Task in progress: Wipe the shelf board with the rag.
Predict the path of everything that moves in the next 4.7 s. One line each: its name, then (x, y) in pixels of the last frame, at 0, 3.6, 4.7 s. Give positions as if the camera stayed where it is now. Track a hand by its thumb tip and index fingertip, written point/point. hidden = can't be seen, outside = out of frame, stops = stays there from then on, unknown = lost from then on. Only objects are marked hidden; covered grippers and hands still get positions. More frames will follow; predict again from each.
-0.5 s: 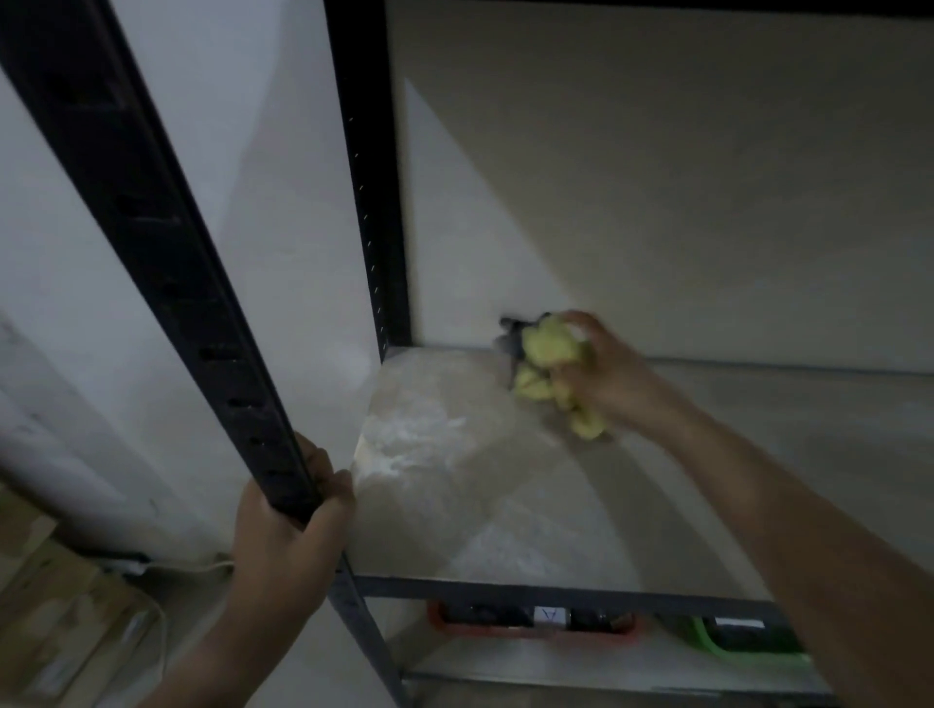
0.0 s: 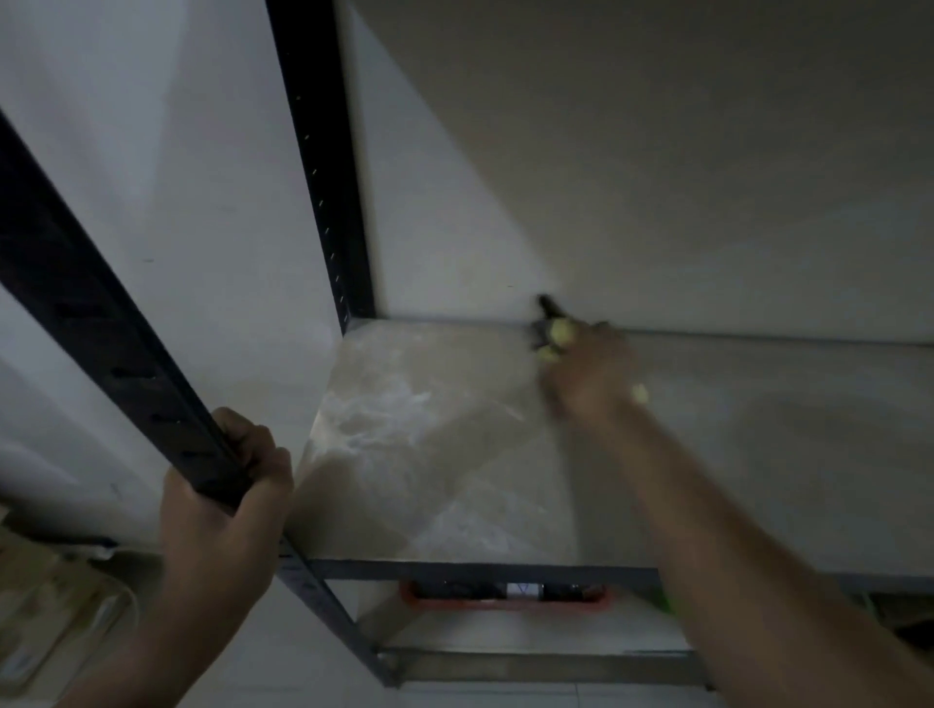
yellow rag with dark trim: (556, 334) (917, 385) (766, 349)
left hand: (286, 449)/(247, 478) (835, 519)/(800, 438) (741, 506)/(727, 468)
right hand: (546, 346)/(556, 326) outside (765, 368)/(757, 360)

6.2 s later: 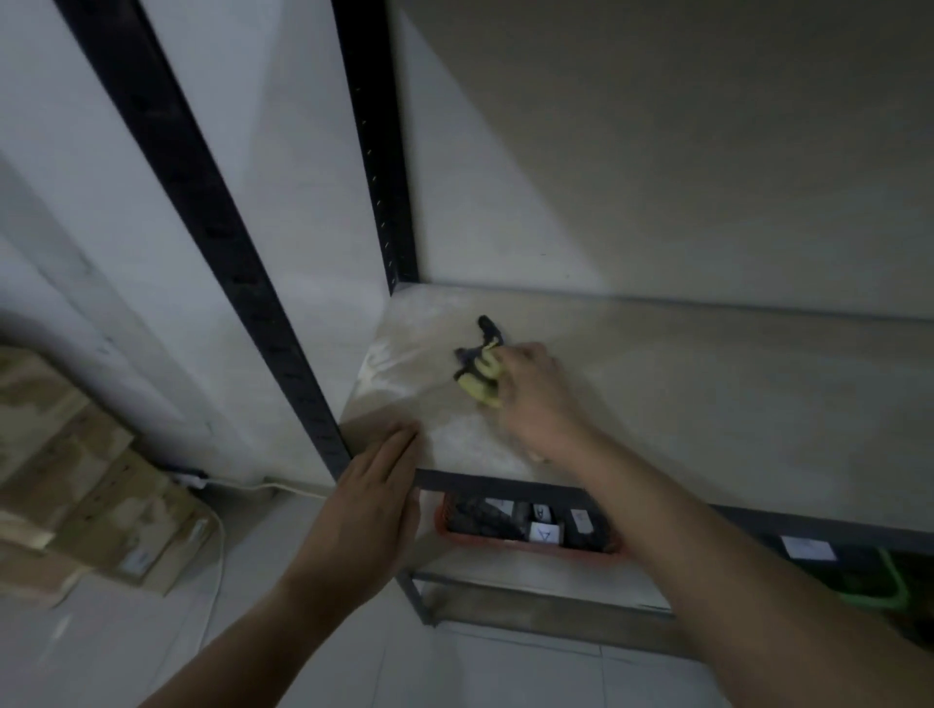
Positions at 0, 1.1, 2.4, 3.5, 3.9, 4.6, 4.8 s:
yellow rag with dark trim: (480, 371) (475, 409) (373, 426) (492, 293) (397, 294) (463, 317) (372, 352)
left hand: (414, 492)/(416, 439) (337, 339)/(297, 357) stops
right hand: (498, 380)/(495, 354) (480, 423)/(478, 397) (342, 390)/(352, 382) (482, 290)/(506, 284) (411, 296)/(402, 284) (467, 318)/(468, 301) (369, 361)/(366, 357)

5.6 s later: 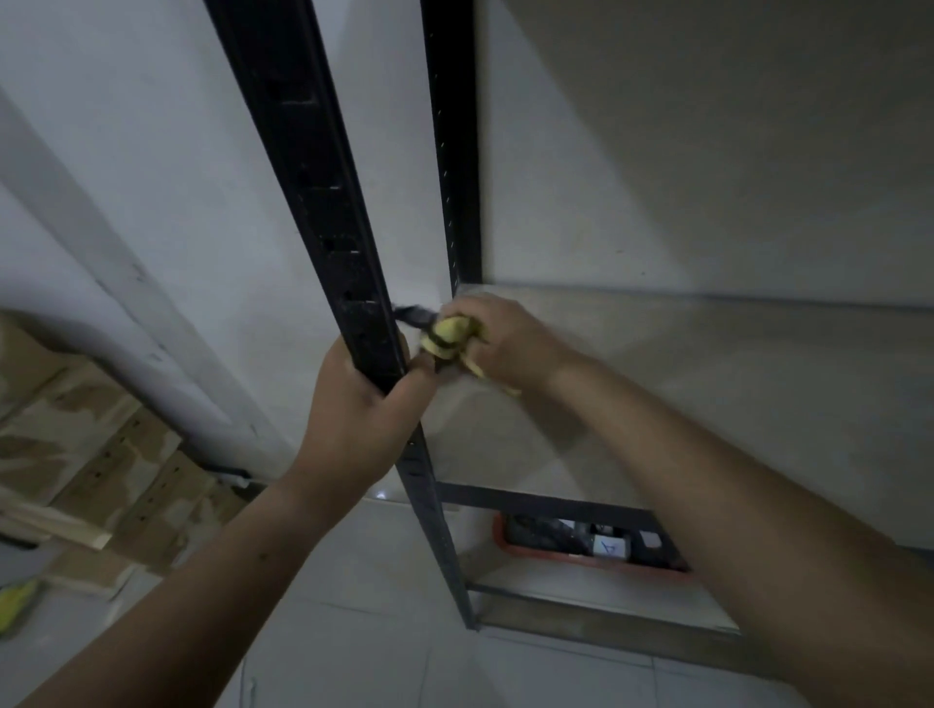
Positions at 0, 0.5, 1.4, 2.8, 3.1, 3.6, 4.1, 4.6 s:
yellow rag with dark trim: (447, 336) (527, 281) (507, 272) (612, 306) (562, 336) (464, 393) (606, 347) (707, 295)
right hand: (470, 345)/(442, 336) (525, 286)/(529, 271) (518, 283)/(528, 272) (612, 301)/(607, 310) (395, 385)/(385, 397) (483, 409)/(463, 386) (610, 352)/(603, 353) (707, 302)/(714, 306)

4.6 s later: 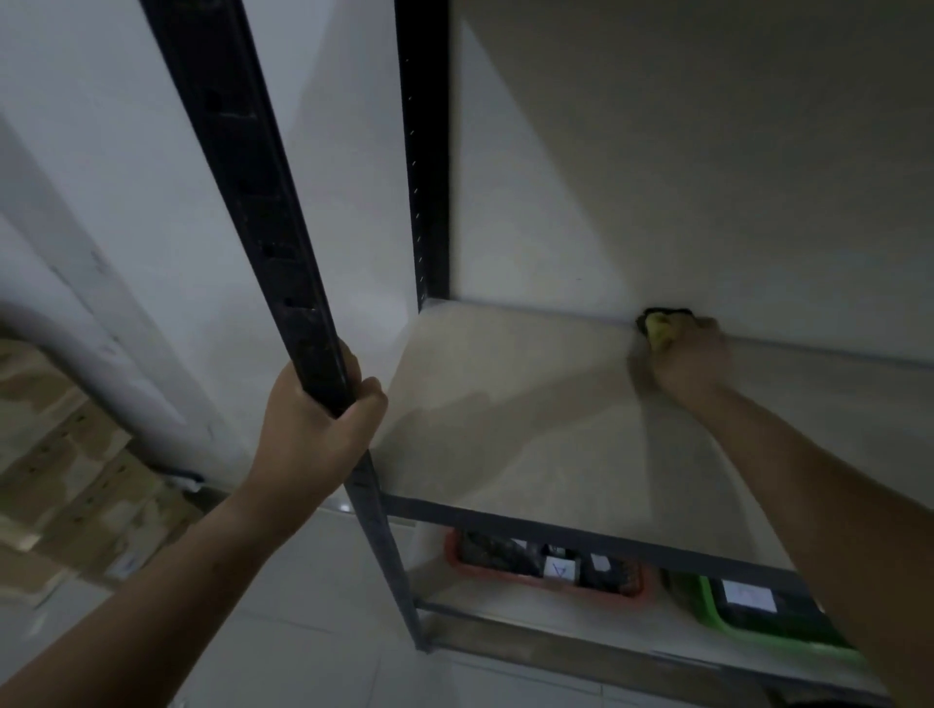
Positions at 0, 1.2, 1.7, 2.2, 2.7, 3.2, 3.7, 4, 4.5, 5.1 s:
yellow rag with dark trim: (661, 328) (429, 422) (716, 444) (521, 406) (607, 410) (701, 388) (402, 338) (547, 329) (505, 431) (667, 461)
left hand: (378, 386)/(348, 392) (376, 387)/(347, 391) (377, 384)/(348, 393) (378, 390)/(343, 394) (371, 388)/(353, 394) (378, 393)/(352, 393) (375, 393)/(344, 396) (375, 392)/(341, 396) (375, 390)/(350, 393) (541, 513)/(522, 471)
right hand: (661, 334)/(668, 339) (424, 445)/(422, 431) (702, 449)/(720, 438) (525, 391)/(526, 366) (605, 425)/(596, 404) (710, 377)/(709, 369) (404, 357)/(397, 342) (539, 319)/(540, 316) (527, 439)/(493, 410) (699, 477)/(661, 437)

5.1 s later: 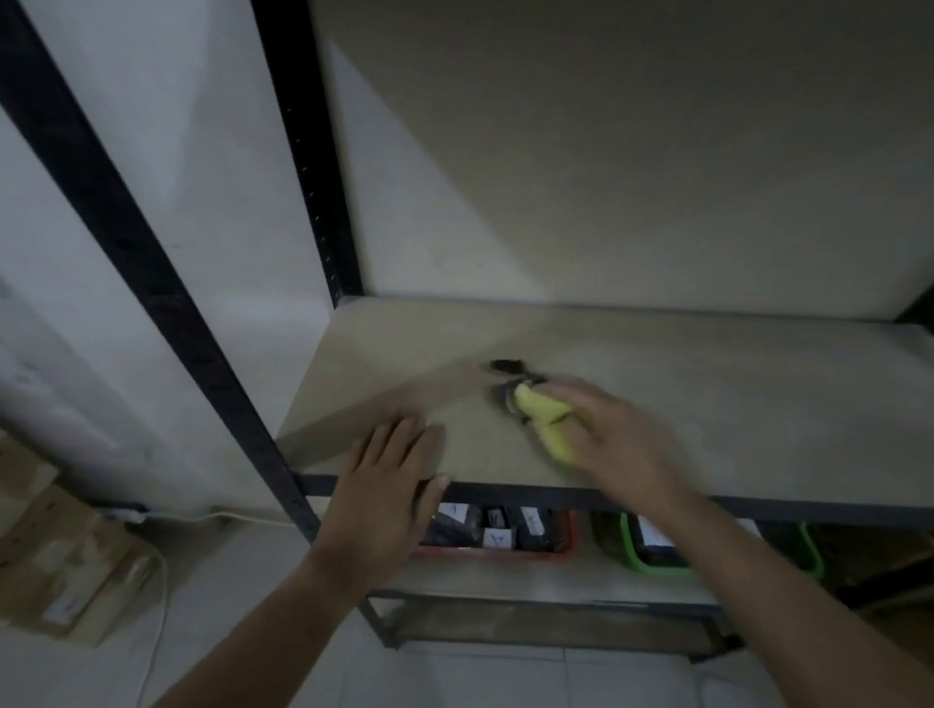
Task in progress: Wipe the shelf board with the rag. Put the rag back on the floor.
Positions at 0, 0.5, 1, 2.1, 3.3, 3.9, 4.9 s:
yellow rag with dark trim: (537, 410) (494, 434) (616, 412) (452, 468) outside outside outside
left hand: (440, 471)/(429, 440) (442, 470)/(428, 436) (441, 471)/(425, 436) (443, 504)/(405, 459) outside outside outside
right hand: (559, 419)/(534, 392) (515, 443)/(487, 434) (641, 429)/(616, 408) (479, 480)/(448, 458) outside outside outside

